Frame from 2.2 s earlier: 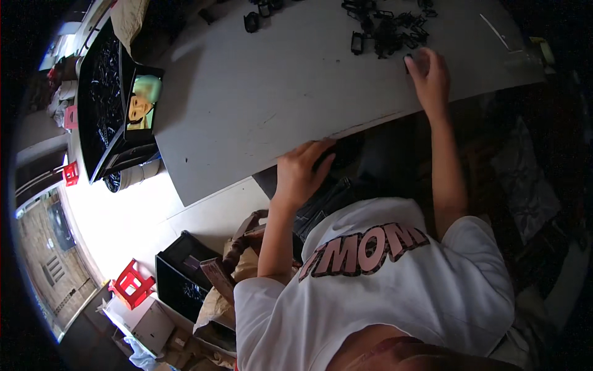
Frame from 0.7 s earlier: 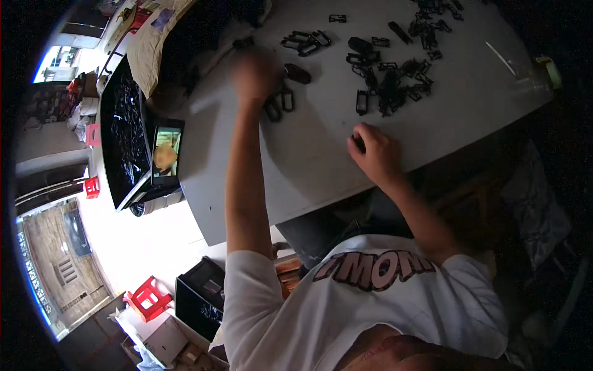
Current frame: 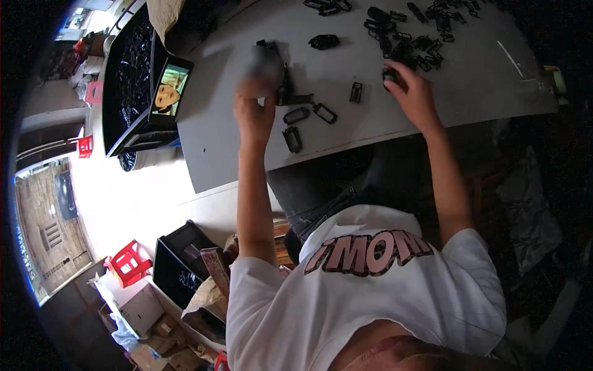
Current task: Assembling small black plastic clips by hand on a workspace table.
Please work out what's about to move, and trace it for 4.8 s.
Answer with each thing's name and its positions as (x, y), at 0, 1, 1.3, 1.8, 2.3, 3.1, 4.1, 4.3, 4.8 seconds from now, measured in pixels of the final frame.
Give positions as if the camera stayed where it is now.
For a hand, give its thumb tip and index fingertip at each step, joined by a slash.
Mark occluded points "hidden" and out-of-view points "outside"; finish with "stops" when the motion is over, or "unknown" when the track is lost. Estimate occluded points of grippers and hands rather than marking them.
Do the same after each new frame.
black plastic clip frame: (390, 76) (359, 94) (363, 102) (337, 140) (347, 158) hidden hidden hidden hidden
small black slotted clip insert: (356, 92) (359, 83) (370, 105) hidden hidden hidden hidden hidden hidden
long black clip lever: hidden (314, 168) (332, 142) (331, 143) (336, 157) hidden hidden hidden hidden
left hand: (272, 88)/(271, 77) (326, 167)/(326, 153) (329, 153)/(326, 136) (335, 146)/(331, 128) (330, 155)/(335, 144) (325, 150)/(329, 145) (378, 91)/(379, 78) (379, 90)/(382, 79) (365, 87)/(374, 78)
right hand: (385, 80)/(382, 68) (367, 92)/(352, 88) (368, 108)/(358, 97) (352, 147)/(340, 135) (362, 137)/(363, 132) (413, 66)/(411, 57) (385, 92)/(385, 81) (388, 95)/(387, 86) (383, 93)/(380, 87)

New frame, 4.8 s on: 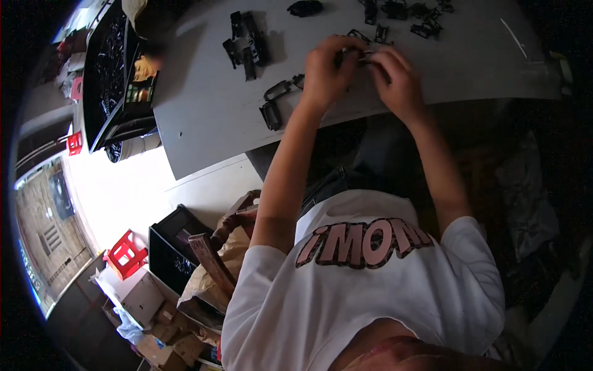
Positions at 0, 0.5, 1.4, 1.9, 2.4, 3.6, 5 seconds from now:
black plastic clip frame: (299, 82) (299, 82) (299, 82) (300, 88) (339, 81) (331, 59) hidden
long black clip lever: (259, 49) (259, 49) (259, 49) (259, 49) (263, 45) (314, 115) hidden
small black slotted clip insert: (363, 57) (371, 50) (347, 64) (334, 58) (334, 58) (341, 62) hidden
small black slotted clip insert: hidden (357, 42) (334, 24) stops
left hand: (352, 57)/(361, 47) (350, 46)/(355, 36) (281, 40)/(282, 30) (237, 85)/(237, 79) (270, 59)/(251, 55) (313, 127)/(301, 113) (338, 145)/(336, 130)
right hand: (373, 63)/(370, 56) (384, 54)/(381, 48) (350, 54)/(354, 58) (309, 85)/(314, 72) (342, 82)/(350, 68) (336, 62)/(336, 47) (362, 52)/(363, 37)

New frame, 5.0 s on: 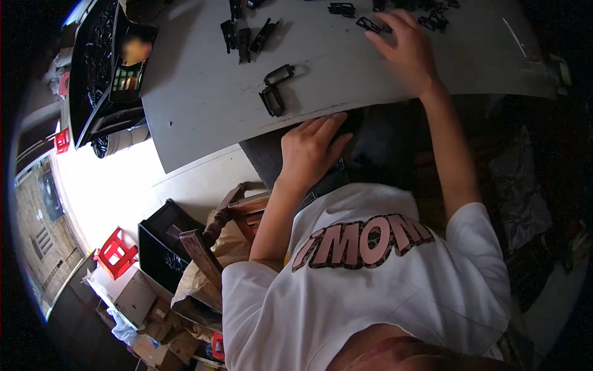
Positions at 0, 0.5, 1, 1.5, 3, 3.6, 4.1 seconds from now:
black plastic clip frame: (279, 74) (279, 74) (287, 48) (298, 50) (275, 87) stops
black plastic clip frame: (272, 101) (276, 99) hidden hidden hidden (249, 81) (249, 81)
small black slotted clip insert: (370, 25) (337, 54) (337, 58) stops
black plastic clip frame: hidden hidden hidden outside (378, 54) (367, 63) (347, 64)
long black clip lever: hidden hidden hidden hidden (256, 29) (312, 100) (317, 108)
long black clip lever: hidden hidden outside outside (248, 27) (246, 37) (246, 37)
long black clip lever: hidden hidden hidden hidden (283, 45) (259, 64) (259, 64)
left hand: (340, 134)/(339, 119) (284, 99)/(268, 79) (299, 62)/(301, 38) (292, 32)/(268, 5) (267, 50)/(275, 38) (304, 107)/(304, 88) (309, 118)/(308, 98)
right hand: (367, 40)/(369, 25) (341, 52)/(342, 45) outside outside (381, 59)/(384, 40) (375, 69)/(368, 53) (350, 67)/(352, 54)

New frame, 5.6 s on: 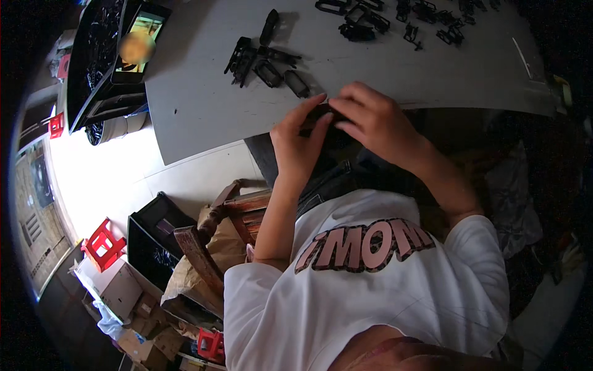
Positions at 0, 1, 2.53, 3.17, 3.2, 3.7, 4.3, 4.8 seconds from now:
black plastic clip frame: (296, 83) (296, 83) (296, 83) (296, 83) (296, 83) (296, 83) (321, 87) (396, 74)
black plastic clip frame: (269, 73) (269, 73) (269, 73) (269, 73) (269, 73) (269, 73) (271, 74) (284, 54)
long black clip lever: (269, 27) (269, 27) (269, 20) (321, 77) (321, 77) (343, 118) hidden hidden
black plastic clip frame: (357, 32) (357, 71) (366, 78) (350, 79) (351, 79) (369, 117) hidden hidden
long black clip lever: (280, 57) (280, 57) (280, 57) (280, 57) (280, 57) (280, 57) (280, 57) (364, 67)
left hand: (326, 117)/(322, 97) (364, 67)/(367, 59) (257, 22)/(250, 14) (329, 70)/(326, 61) (330, 70)/(327, 62) (356, 119)/(352, 104) (258, 74)/(264, 70) (344, 70)/(351, 63)
right hand: (345, 122)/(338, 103) (401, 47)/(406, 44) (365, 84)/(367, 68) (353, 88)/(353, 67) (354, 88)/(354, 68) (372, 126)/(376, 107) (333, 86)/(320, 74) (382, 75)/(389, 62)

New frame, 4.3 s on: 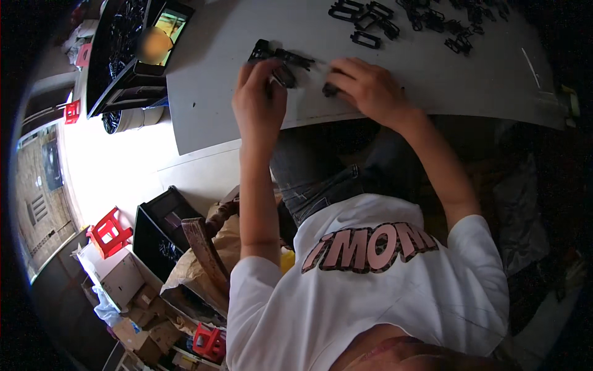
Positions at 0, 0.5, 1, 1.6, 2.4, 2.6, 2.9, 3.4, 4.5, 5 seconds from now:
black plastic clip frame: (330, 90) (402, 79) (399, 69) stops
black plastic clip frame: (284, 76) (296, 58) stops
long black clip lever: (296, 59) (373, 73) (363, 68) stops
small black slotted clip insert: hidden hidden hidden (390, 27) (376, 70) (378, 79) (379, 102) (364, 132) (343, 113) (355, 110)
small black slotted clip insert: hidden hidden hidden hidden hidden hidden (387, 100) (378, 136) hidden (389, 93)
left hand: (272, 76)/(277, 72) (354, 75)/(360, 69) (348, 57)/(351, 41) (357, 53)/(360, 41) (370, 64)/(366, 57) (366, 75)/(364, 75) (371, 92)/(368, 94) (365, 126)/(364, 117) (338, 113)/(336, 111) (357, 105)/(358, 99)
right hand: (343, 91)/(331, 78) (391, 82)/(397, 69) (391, 71)/(397, 58) (386, 30)/(390, 22) (392, 72)/(383, 58) (398, 84)/(386, 68) (389, 109)/(385, 93) (380, 149)/(378, 132) (377, 164)/(375, 158) (388, 97)/(385, 90)

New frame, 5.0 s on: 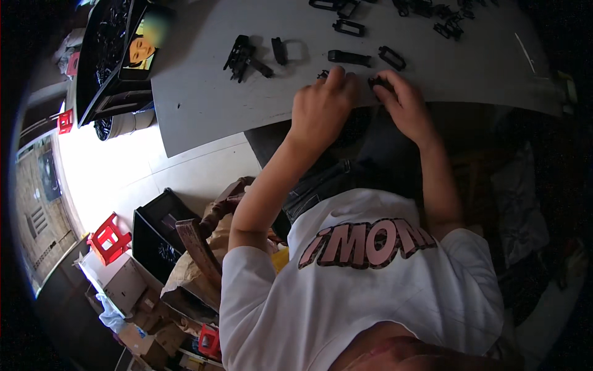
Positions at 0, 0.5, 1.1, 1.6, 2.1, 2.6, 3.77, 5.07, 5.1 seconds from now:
black plastic clip frame: (392, 58) (392, 58) (388, 51) (384, 72) (378, 70) hidden hidden hidden hidden
long black clip lever: (349, 58) (349, 58) (349, 58) (349, 58) (331, 64) (326, 93) hidden hidden hidden
small black slotted clip insert: (342, 101) (355, 97) (353, 90) (350, 88) (350, 88) (350, 88) (350, 88) (331, 96) (332, 95)
small black slotted clip insert: (378, 83) (372, 96) (369, 70) (367, 68) (371, 67) hidden hidden hidden hidden
black plastic clip frame: (349, 28) (349, 28) (349, 28) (349, 28) (349, 28) (349, 28) (378, 49) (342, 101) (343, 100)
long black clip lever: (241, 61) (241, 61) (241, 61) (241, 61) (241, 61) (241, 61) (239, 61) (312, 92) (313, 91)
left hand: (345, 95)/(345, 90) (353, 98)/(351, 90) (343, 96)/(346, 81) (328, 71)/(321, 54) (324, 75)/(322, 59) (339, 96)/(336, 73) (240, 68)/(234, 58) (310, 87)/(311, 80) (311, 87)/(311, 80)
right hand: (377, 86)/(374, 79) (372, 103)/(369, 87) (371, 70)/(371, 57) (380, 75)/(380, 57) (375, 77)/(372, 59) (359, 95)/(351, 75) (382, 49)/(386, 40) (341, 109)/(339, 86) (339, 108)/(340, 85)

